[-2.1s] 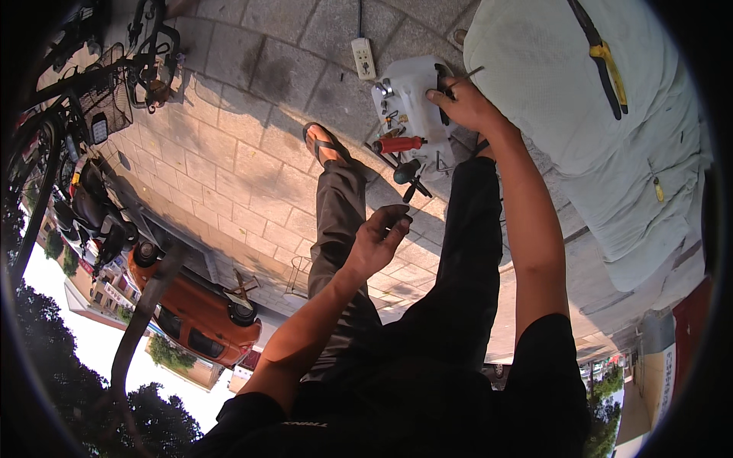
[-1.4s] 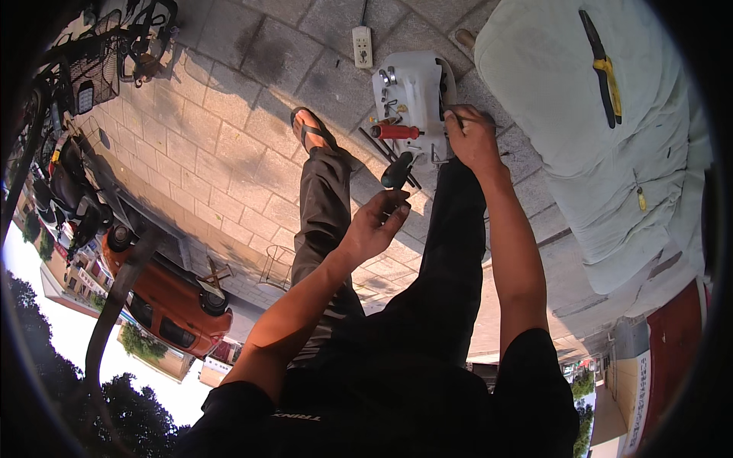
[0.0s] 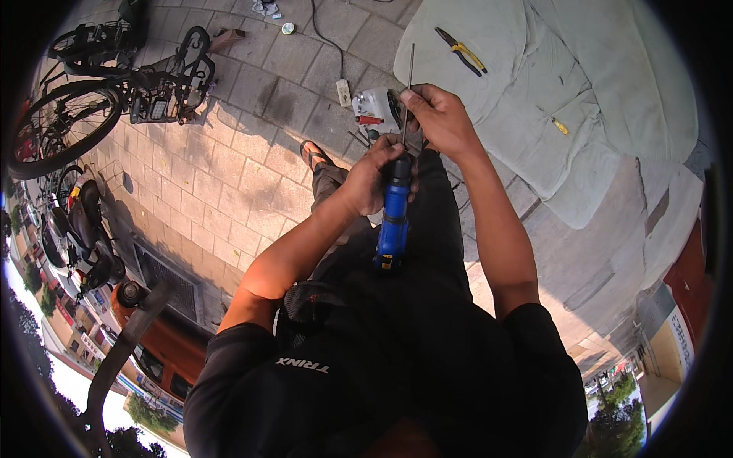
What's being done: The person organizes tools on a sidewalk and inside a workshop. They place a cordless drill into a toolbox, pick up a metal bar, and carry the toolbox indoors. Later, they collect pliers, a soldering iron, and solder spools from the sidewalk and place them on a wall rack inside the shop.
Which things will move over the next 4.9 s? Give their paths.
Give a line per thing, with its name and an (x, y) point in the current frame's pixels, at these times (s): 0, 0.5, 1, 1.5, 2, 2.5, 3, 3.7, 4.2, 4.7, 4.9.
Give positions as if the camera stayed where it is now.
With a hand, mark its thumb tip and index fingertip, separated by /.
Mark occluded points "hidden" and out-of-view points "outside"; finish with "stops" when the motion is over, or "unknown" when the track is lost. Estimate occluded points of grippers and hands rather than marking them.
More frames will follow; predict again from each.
blue cordless drill: (394, 215) (357, 218) (329, 224) (320, 218) (315, 216) (322, 209) (421, 132) (392, 105) (402, 100) (390, 83) (395, 102)
thin metal rod: (409, 92) (423, 41) (408, 164) (392, 157) (374, 147) (376, 155) hidden hidden hidden hidden hidden
left hand: (400, 143)/(403, 144) (365, 158)/(371, 164) (323, 175)/(333, 182) (309, 180)/(326, 193) (307, 187)/(318, 192) (308, 182)/(317, 184) (330, 157)/(338, 155) (326, 194)/(329, 191) (336, 200)/(340, 195) stops
right hand: (405, 94)/(403, 101) (421, 23)/(415, 28) (409, 168)/(411, 174) (397, 169)/(401, 169) (378, 154)/(382, 158) (365, 165)/(375, 166) (419, 158)/(428, 153) (399, 126)/(401, 121) (402, 113)/(411, 102) (382, 97)/(392, 86) (389, 111)/(395, 102)

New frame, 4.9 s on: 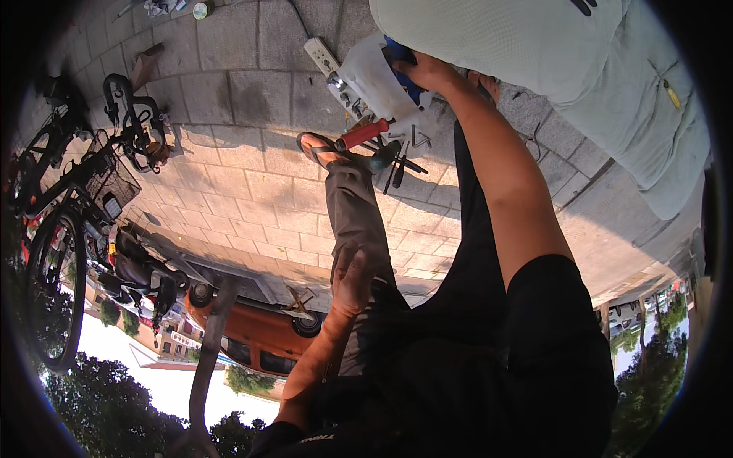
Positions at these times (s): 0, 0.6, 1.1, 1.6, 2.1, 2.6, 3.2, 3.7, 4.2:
white plastic jug toolbox: (378, 82) (378, 82) (378, 82) (378, 82) (378, 82) (378, 82) (377, 76) (366, 92) (254, 147)
blue cordless drill: (403, 64) (406, 63) (406, 63) (406, 63) (406, 63) (406, 63) (406, 63) (376, 77) (251, 123)
yellow screwdriver: (671, 94) (671, 94) (663, 116) (435, 192) (411, 164) hidden hidden hidden (249, 223)
yellow and black pliers: outside outside outside outside outside outside outside (524, 54) (314, 224)
left hand: (357, 256)/(363, 238) (399, 234)/(404, 218) (430, 229)/(431, 210) (355, 240)/(361, 222) (350, 242)/(357, 226) (366, 236)/(367, 216) (407, 90)/(376, 95) (370, 114)/(346, 118) (267, 165)/(252, 163)
right hand: (398, 67)/(404, 48) (641, 127)/(641, 123) (653, 121)/(659, 120) (440, 197)/(449, 182) (418, 171)/(432, 161) (397, 159)/(392, 134) (556, 6)/outside (542, 120)/(536, 97) (371, 267)/(366, 237)

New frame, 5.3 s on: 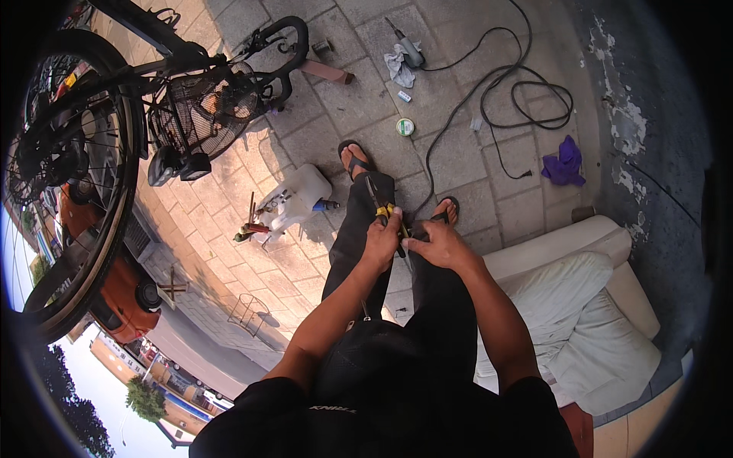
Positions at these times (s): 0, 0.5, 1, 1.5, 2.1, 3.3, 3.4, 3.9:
yellow and black pliers: (384, 214) (356, 154) (357, 150) (364, 138) (356, 146) (335, 132) (347, 121) (369, 132)
round tin with green and white lid: (404, 127) (406, 127) (387, 150) (393, 137) (382, 146) (364, 124) (374, 112) hidden
small white and blue box: (404, 96) (404, 96) (404, 96) (405, 97) (405, 97) (396, 80) (401, 106) (413, 112)
green spool of solder wire: (323, 49) hidden hidden hidden hidden (367, 90) (372, 118) (388, 122)
left hand: (398, 210)/(401, 221) (375, 156)/(378, 165) (382, 150)/(380, 153) (386, 142)/(384, 141) (382, 145)/(378, 150) (357, 126)/(345, 122) (364, 122)/(366, 116) (393, 137)/(397, 130)
right hand: (411, 238)/(419, 224) (405, 139)/(417, 121) (391, 166)/(398, 139) (399, 149)/(406, 145) (405, 104)/(412, 93) (394, 95)/(398, 80) (398, 120)/(403, 106) (411, 127)/(409, 115)

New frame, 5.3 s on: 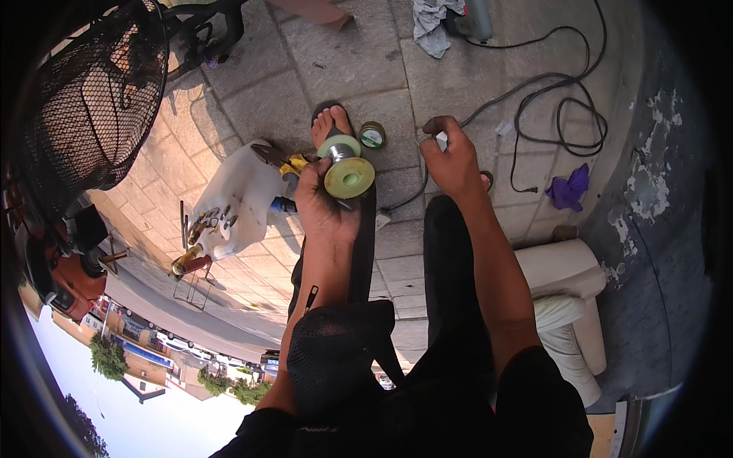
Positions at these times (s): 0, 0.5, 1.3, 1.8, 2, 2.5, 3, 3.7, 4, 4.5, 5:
yellow and black pliers: (292, 165) (310, 158) (401, 152) (390, 138) (347, 110) (326, 111) (347, 150) (240, 357) (229, 385) (220, 408) (224, 385)
round tin with green and white lid: (371, 136) (386, 126) (440, 194) (420, 172) (373, 143) (350, 138) (374, 204) (320, 436) (287, 450) (231, 417) (230, 403)
small white and blue box: (441, 141) hidden hidden hidden (414, 138) (391, 131) (418, 201) (287, 363) (265, 388) (243, 411) (249, 395)
green spool of solder wire: (345, 167) (361, 173) (432, 230) (426, 216) (398, 186) (385, 176) (393, 248) (335, 436) (307, 447) (250, 415) (253, 403)
gray soldering gun: (475, 19) (475, 19) (475, 19) (475, 19) (464, 19) (435, 19) (477, 274) outside outside (318, 424) (229, 320)
left hand: (322, 162)/(324, 150) (338, 156)/(348, 147) (423, 196)/(435, 165) (409, 185)/(420, 149) (363, 158)/(381, 126) (339, 141)/(366, 122) (357, 219)/(391, 184) (311, 451)/(339, 426) (277, 456)/(298, 442) (229, 414)/(241, 406) (233, 398)/(244, 387)
right hand: (424, 147)/(433, 127) (386, 139)/(402, 119) (471, 160)/(458, 132) (472, 121)/(473, 121) (498, 99)/(512, 95) (410, 20)/(420, 8) (449, 272)/(440, 260) (371, 439)/(376, 416) (366, 433)/(366, 418) (325, 382)/(330, 373) (270, 295)/(262, 275)

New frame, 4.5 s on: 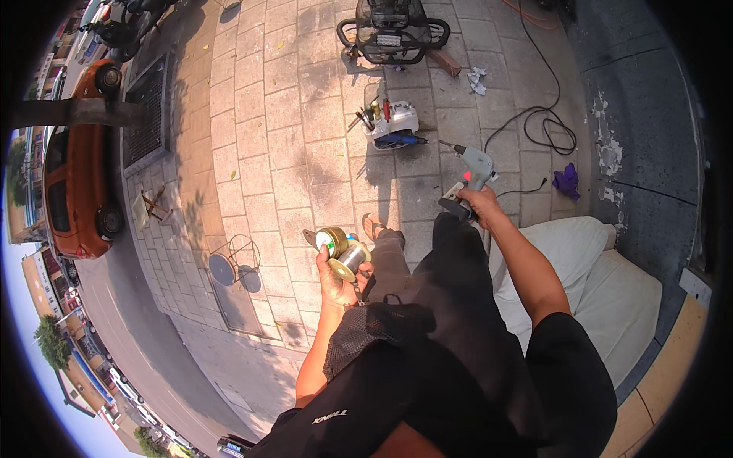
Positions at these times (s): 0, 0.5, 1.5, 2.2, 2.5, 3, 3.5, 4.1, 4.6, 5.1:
white plastic jug toolbox: (393, 125) (393, 125) (413, 146) (379, 266) (310, 287) (246, 211) (246, 129) (268, 38) outside outside
blue cordless drill: (397, 140) (397, 140) hidden (359, 259) hidden hidden hidden (273, 45) outside outside
yellow screwdriver: hidden hidden (411, 129) (406, 276) (335, 305) (247, 239) (254, 135) (268, 26) outside outside
round tin with green and white lid: (330, 242) (325, 259) (249, 209) (178, 106) (178, 73) (204, 2) outside outside outside outside
small white and blue box: (353, 238) (345, 257) (272, 207) hidden hidden hidden outside outside hidden hidden
green spool of solder wire: (350, 260) (341, 275) (265, 226) (185, 123) (179, 90) (200, 18) outside outside outside outside
gray soldering gun: (474, 175) (388, 145) (391, 148) (386, 257) (324, 285) (240, 211) (242, 112) (256, 8) outside outside
left hand: (322, 247)/(347, 240) (315, 263)/(337, 256) (239, 208)/(261, 206) (172, 102)/(189, 103) (171, 71)/(184, 74) (197, 0)/(212, 6) outside outside outside outside
right hand: (459, 194)/(460, 192) (419, 147)/(412, 142) (412, 174)/(413, 169) (366, 267)/(372, 271) (302, 287)/(307, 286) (234, 212)/(237, 218) (234, 124)/(238, 131) (251, 34)/(256, 45) outside outside

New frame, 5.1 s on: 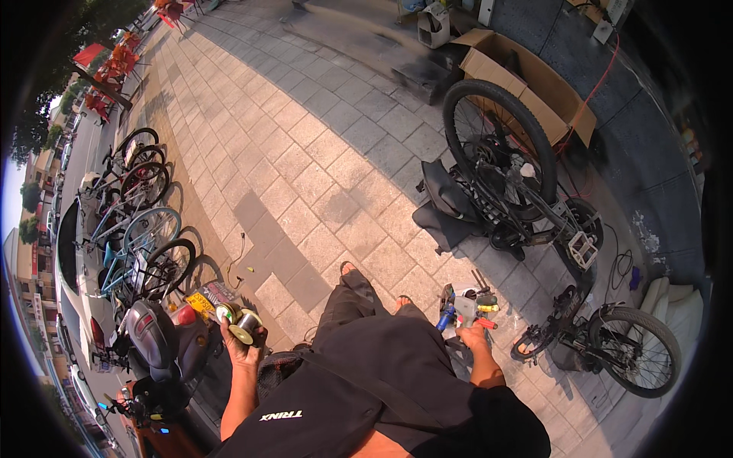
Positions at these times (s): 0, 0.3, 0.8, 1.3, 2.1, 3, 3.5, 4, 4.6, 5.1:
white plastic jug toolbox: (462, 322) (449, 274) (403, 216) (399, 119) outside (466, 1) stops
blue cordless drill: (447, 317) (435, 278) (406, 201) (379, 140) (448, 5) (461, 11) stops
yellow screwdriver: (487, 308) (475, 263) (422, 185) (413, 99) hidden outside stops
yellow and black pliers: hidden hidden hidden hidden (309, 0) outside outside outside outside hidden
round tin with green and white lid: (228, 314) (217, 213) (223, 104) (242, 52) (315, 4) outside outside outside outside outside
green spool of solder wire: (245, 327) (229, 226) (228, 116) (244, 61) (320, 9) outside outside outside outside outside
gray soldering gun: (466, 310) (455, 269) (407, 207) (390, 119) outside outside (486, 34) (438, 16) (388, 4) outside
left hand: (223, 317)/(237, 311) (211, 215)/(223, 211) (217, 104)/(226, 104) (237, 49)/(244, 54) (312, 1)/(321, 8) outside outside outside outside outside
right hand: (458, 332)/(462, 331) (444, 290)/(450, 292) (398, 220)/(403, 224) (390, 126)/(395, 131) outside (474, 0)/(478, 3) (476, 35)/(479, 38) (380, 66)/(381, 70) (384, 3)/(388, 7) outside

